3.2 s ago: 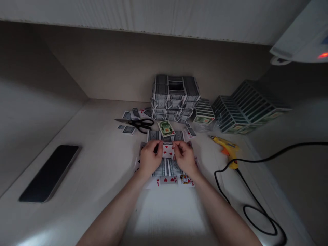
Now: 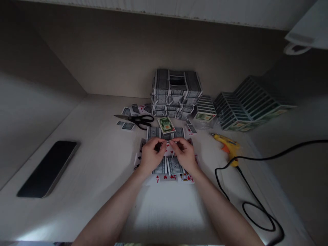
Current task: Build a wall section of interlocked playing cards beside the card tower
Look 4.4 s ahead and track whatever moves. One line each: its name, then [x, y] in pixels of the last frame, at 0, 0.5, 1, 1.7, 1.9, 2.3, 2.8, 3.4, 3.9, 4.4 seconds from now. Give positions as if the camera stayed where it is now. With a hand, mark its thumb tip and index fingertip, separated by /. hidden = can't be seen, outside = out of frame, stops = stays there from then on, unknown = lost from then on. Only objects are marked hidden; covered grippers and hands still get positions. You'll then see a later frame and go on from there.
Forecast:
left hand: [165, 143]/[166, 144] [164, 143]/[166, 143] [163, 144]/[165, 145] [164, 144]/[165, 145] [164, 145]/[165, 147] [165, 146]/[165, 148] [163, 141]/[162, 138] [161, 140]/[161, 138] [162, 141]/[163, 141] [163, 144]/[165, 141]

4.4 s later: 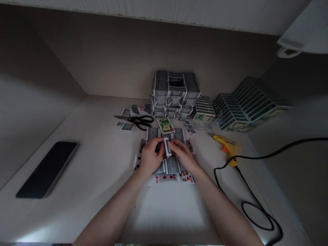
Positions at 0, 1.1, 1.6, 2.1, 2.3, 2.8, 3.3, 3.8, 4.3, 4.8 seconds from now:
red diamond playing card: [167, 147] [161, 134] [171, 142] [169, 145] [167, 146] [164, 147] stops
folded red diamond playing card: [169, 147] [176, 141] [179, 139] [178, 141] [174, 144] [171, 147] [168, 148] stops
left hand: [163, 144]/[164, 141] [158, 139]/[157, 137] [172, 153]/[173, 139] [173, 152]/[171, 139] [172, 152]/[170, 137] [168, 151]/[165, 140] [168, 152]/[165, 141] [162, 155]/[166, 144] stops
right hand: [169, 144]/[170, 149] [183, 137]/[180, 133] [182, 137]/[178, 133] [181, 137]/[176, 136] [176, 140]/[171, 137] [173, 143]/[168, 139] [168, 146]/[166, 138] [169, 146]/[168, 137] [168, 148]/[167, 137] [166, 148]/[166, 138]

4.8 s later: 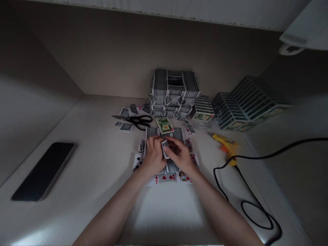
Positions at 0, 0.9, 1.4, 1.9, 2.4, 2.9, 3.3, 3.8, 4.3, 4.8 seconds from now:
red diamond playing card: [164, 148] [164, 148] [170, 144] [170, 144] [171, 143] [170, 141] [165, 137] stops
folded red diamond playing card: [166, 149] [166, 148] [172, 145] [173, 145] [174, 144] [174, 142] [173, 144] [174, 146] [177, 141] [175, 141]
left hand: [160, 154]/[165, 143] [164, 154]/[167, 145] [175, 157]/[172, 134] [175, 156]/[171, 135] [176, 157]/[172, 135] [175, 155]/[170, 133] [161, 142]/[162, 132] [163, 141]/[166, 133] [169, 146]/[165, 131] [170, 150]/[164, 131]
right hand: [165, 149]/[165, 138] [162, 153]/[167, 141] [170, 145]/[173, 136] [170, 143]/[172, 136] [171, 144]/[172, 134] [170, 146]/[172, 133] [166, 149]/[177, 132] [168, 149]/[175, 137] [169, 146]/[178, 131] [170, 148]/[177, 131]

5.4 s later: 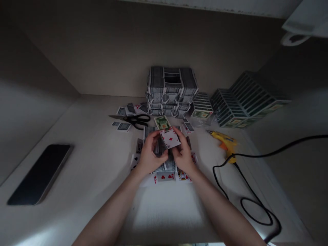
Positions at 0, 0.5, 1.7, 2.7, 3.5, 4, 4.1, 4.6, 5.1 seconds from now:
folded red diamond playing card: [171, 139] [172, 139] [169, 139] [168, 140] [168, 138] [167, 138] [167, 138] [166, 143] [166, 143]
left hand: [166, 151]/[161, 132] [166, 150]/[163, 133] [163, 147]/[164, 131] [160, 148]/[165, 133] [162, 147]/[164, 131] [165, 146]/[162, 130] [164, 143]/[161, 134] [159, 140]/[158, 146] [162, 141]/[160, 142]
right hand: [173, 148]/[174, 128] [174, 144]/[174, 128] [171, 141]/[165, 142] [171, 141]/[169, 138] [168, 145]/[165, 135] [169, 142]/[167, 137] [169, 141]/[167, 138] [164, 147]/[167, 149] [165, 144]/[166, 142]

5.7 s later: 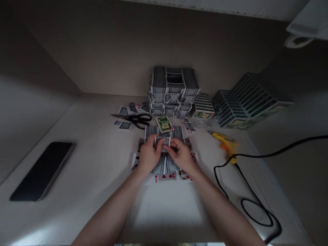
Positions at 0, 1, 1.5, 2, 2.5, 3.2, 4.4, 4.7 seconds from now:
red diamond playing card: [163, 143] [166, 144] [175, 135] [175, 134] [166, 144] [168, 143] hidden hidden
folded red diamond playing card: [166, 143] [168, 144] [177, 135] [177, 135] [168, 144] [170, 142] hidden hidden
green-faced deck of cards: [164, 124] [164, 124] [164, 124] [164, 124] [164, 124] [164, 124] [178, 135] [171, 137]
left hand: [162, 140]/[160, 138] [165, 141]/[160, 149] [175, 157]/[170, 152] [167, 147]/[162, 150] [167, 146]/[165, 139] [167, 145]/[168, 140] [175, 134]/[172, 128] [167, 136]/[163, 130]
right hand: [165, 147]/[165, 145] [170, 141]/[170, 143] [182, 135]/[182, 132] [180, 135]/[182, 130] [174, 138]/[172, 141] [176, 138]/[172, 139] [184, 134]/[178, 131] [176, 137]/[175, 136]

